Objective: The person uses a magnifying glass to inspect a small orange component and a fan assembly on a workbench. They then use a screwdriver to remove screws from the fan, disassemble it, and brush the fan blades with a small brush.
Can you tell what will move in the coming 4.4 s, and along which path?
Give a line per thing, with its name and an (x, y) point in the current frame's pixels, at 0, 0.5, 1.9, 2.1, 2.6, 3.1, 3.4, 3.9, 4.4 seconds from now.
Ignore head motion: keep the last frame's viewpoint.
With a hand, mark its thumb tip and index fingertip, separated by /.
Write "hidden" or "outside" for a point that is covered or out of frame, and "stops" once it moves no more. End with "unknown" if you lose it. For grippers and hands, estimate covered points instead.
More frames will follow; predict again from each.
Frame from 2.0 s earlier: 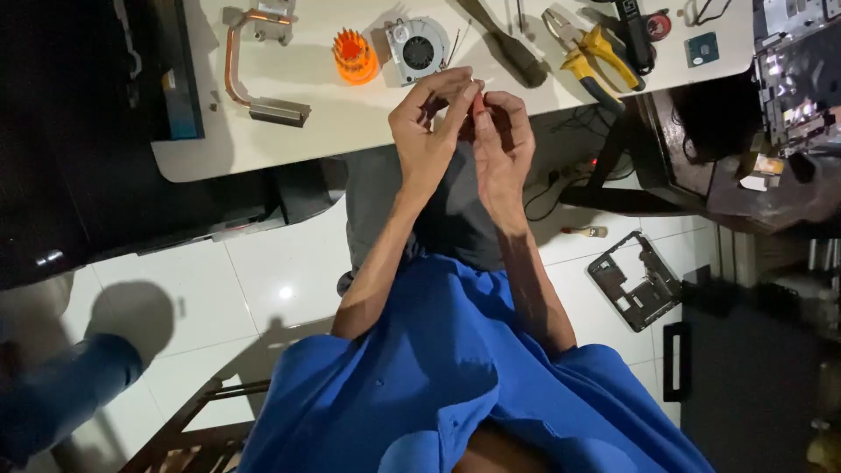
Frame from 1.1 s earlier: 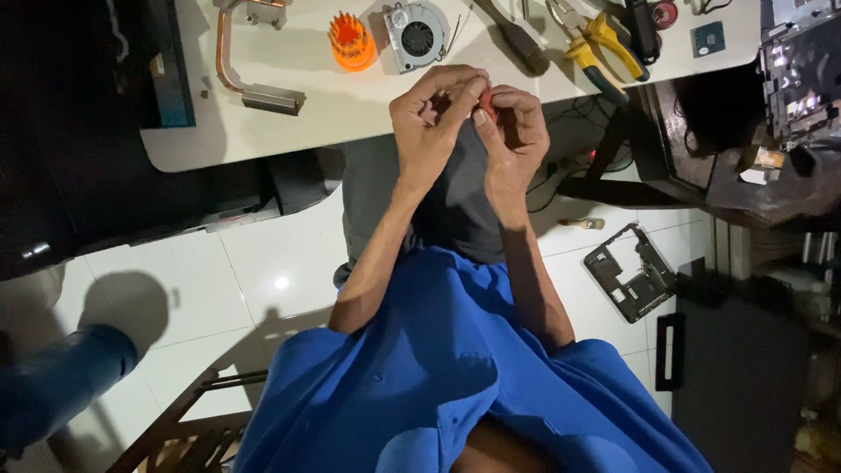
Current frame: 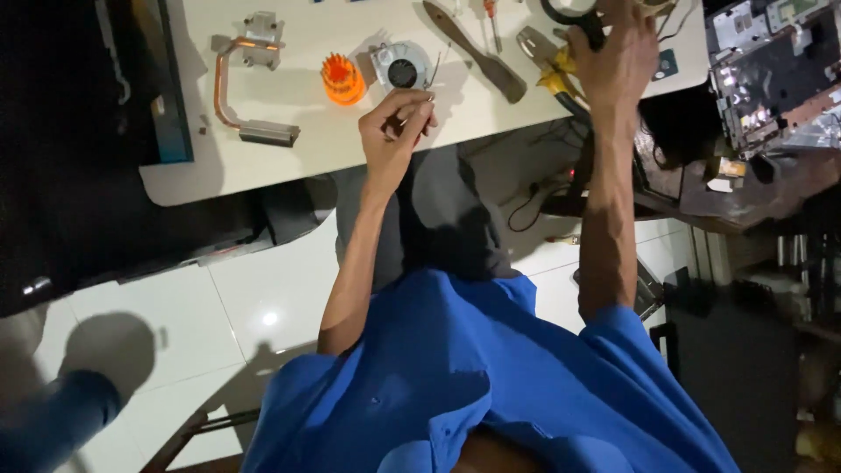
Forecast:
black magnifying glass: (578, 11) (474, 78) (485, 185) (467, 162) (437, 141) (424, 147) (425, 147) (453, 115) (563, 28)
small red screwdriver handle: (427, 127) (424, 127) hidden hidden (409, 153) (402, 156) (403, 157) (418, 162) (448, 208)
tiny metal screwdriver bit: (431, 95) (427, 99) (442, 119) hidden hidden hidden hidden (398, 125) hidden
left hand: (427, 105)/(434, 102) (422, 108)/(427, 99) (439, 129)/(440, 115) (435, 132)/(435, 111) (413, 116)/(420, 93) (401, 114)/(406, 81) (403, 126)/(408, 80) (418, 120)/(421, 96) (457, 177)/(466, 169)
right hand: (574, 24)/(599, 2) (521, 102)/(528, 84) (559, 223)/(610, 229) (533, 189)/(587, 211) (497, 174)/(529, 158) (496, 170)/(524, 161) (498, 172)/(525, 164) (523, 144)/(552, 119) (591, 43)/(596, 29)

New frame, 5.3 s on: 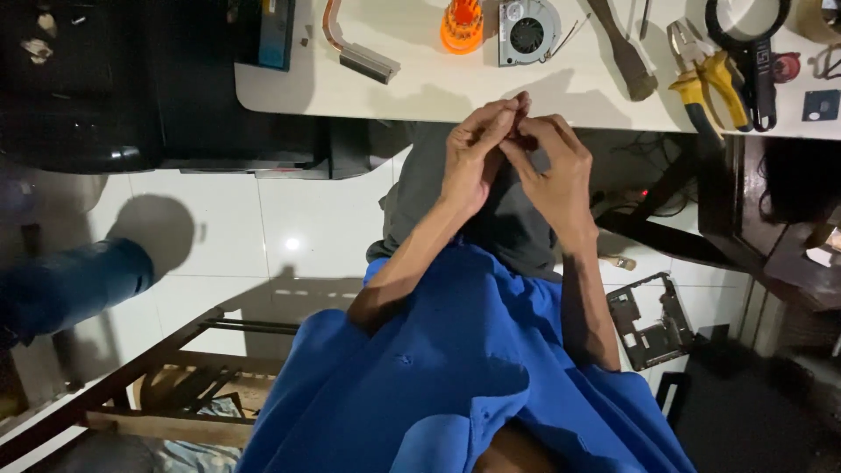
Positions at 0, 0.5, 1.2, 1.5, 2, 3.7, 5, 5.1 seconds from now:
black magnifying glass: (749, 24) (749, 24) (749, 24) (749, 24) (749, 24) (749, 24) outside outside
orange screwdriver bit holder: (461, 26) (461, 26) (461, 26) (461, 26) (461, 26) hidden outside outside
small red screwdriver handle: (514, 137) (525, 134) (514, 128) (534, 127) (533, 139) (528, 152) (760, 85) (711, 87)
tiny metal screwdriver bit: hidden (524, 118) (510, 119) (478, 61) hidden hidden hidden hidden
left hand: (507, 120)/(515, 107) (521, 123)/(526, 106) (502, 112)/(502, 114) (471, 60)/(469, 53) (472, 11)/(490, 28) unknown
right hand: (506, 141)/(516, 131) (525, 143)/(525, 133) (512, 136)/(512, 120) (530, 131)/(523, 123) (536, 148)/(527, 139) (528, 162)/(522, 153) (751, 41)/(780, 26) (700, 34)/(727, 18)

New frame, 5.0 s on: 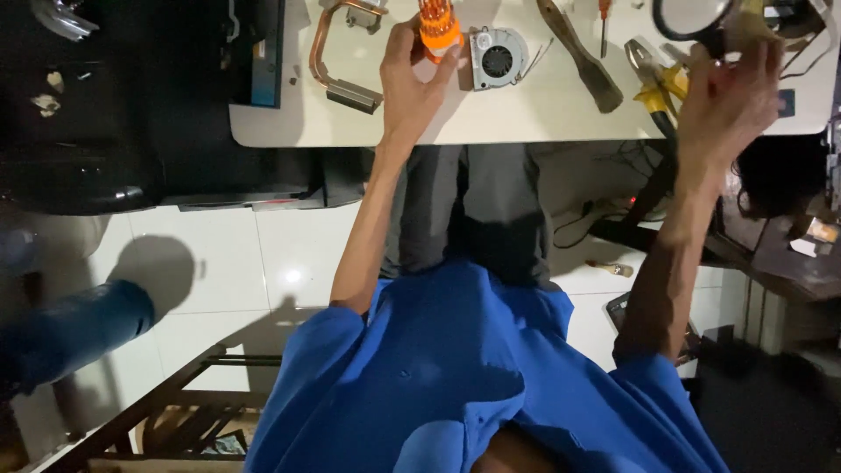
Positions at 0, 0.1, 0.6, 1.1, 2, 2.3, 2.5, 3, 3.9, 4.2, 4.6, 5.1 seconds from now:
black magnifying glass: (694, 16) (645, 15) (460, 32) (470, 23) (469, 24) (472, 22) (474, 23) (471, 23) (487, 22) stops
small red screwdriver handle: (716, 89) (671, 95) (516, 100) stops
left hand: (458, 50)/(432, 16) (458, 51)/(434, 16) (462, 55)/(439, 22) (465, 55)/(441, 19) (467, 60)/(440, 27) (453, 67)/(436, 30) (455, 69)/(436, 30) (456, 62)/(434, 29) (450, 56)/(436, 15) (447, 54)/(431, 19) (453, 47)/(440, 19) (452, 46)/(447, 24)
right hand: (702, 52)/(724, 37) (654, 49)/(676, 34) (486, 71)/(506, 48) (490, 65)/(510, 45) (486, 65)/(506, 46) (488, 67)/(507, 45) (488, 68)/(507, 46) stops

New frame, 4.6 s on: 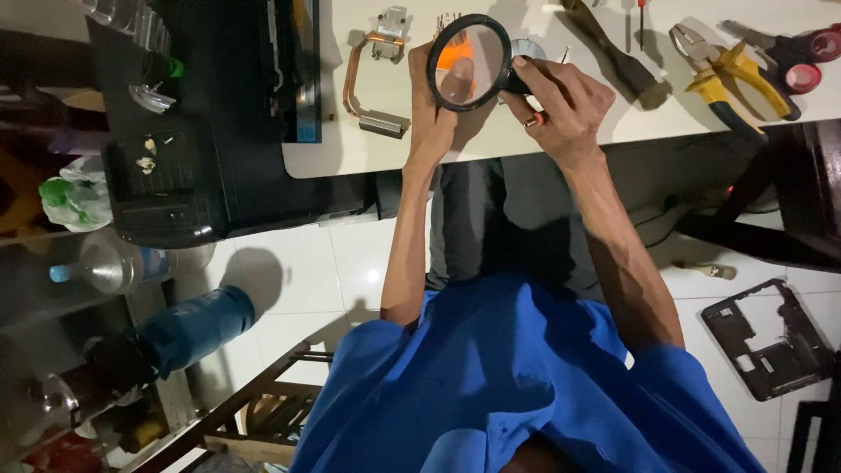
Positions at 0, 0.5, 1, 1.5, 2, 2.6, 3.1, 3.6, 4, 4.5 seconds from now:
left hand: (459, 73)/(450, 44) (457, 73)/(456, 49) (461, 75)/(457, 51) (464, 75)/(454, 49) (461, 86)/(450, 54) (467, 76)/(454, 47) (473, 78)/(441, 54) (467, 81)/(438, 57) (449, 81)/(444, 45) (442, 74)/(442, 34)

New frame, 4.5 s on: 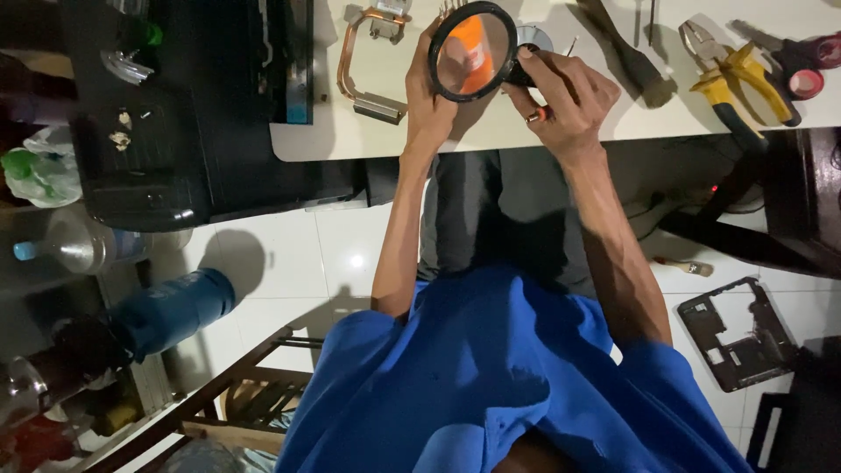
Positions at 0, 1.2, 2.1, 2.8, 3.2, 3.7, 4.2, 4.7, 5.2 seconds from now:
left hand: (450, 59)/(451, 16) (467, 75)/(451, 23) (464, 59)/(459, 20) (458, 60)/(452, 14) (454, 70)/(450, 9) (465, 63)/(451, 18) (460, 60)/(453, 19) (474, 63)/(459, 32) (458, 59)/(458, 17)

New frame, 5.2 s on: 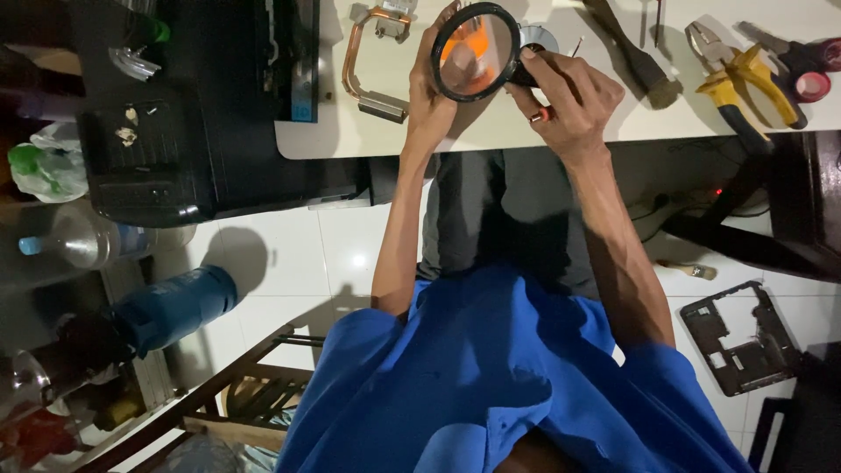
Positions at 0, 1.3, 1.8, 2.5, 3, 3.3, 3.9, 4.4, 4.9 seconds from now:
left hand: (462, 58)/(463, 16) (462, 57)/(462, 12) (477, 65)/(459, 15) (463, 65)/(461, 18) (475, 72)/(450, 22) (466, 68)/(451, 18) (472, 69)/(452, 19) (464, 63)/(442, 16) (477, 68)/(449, 15)

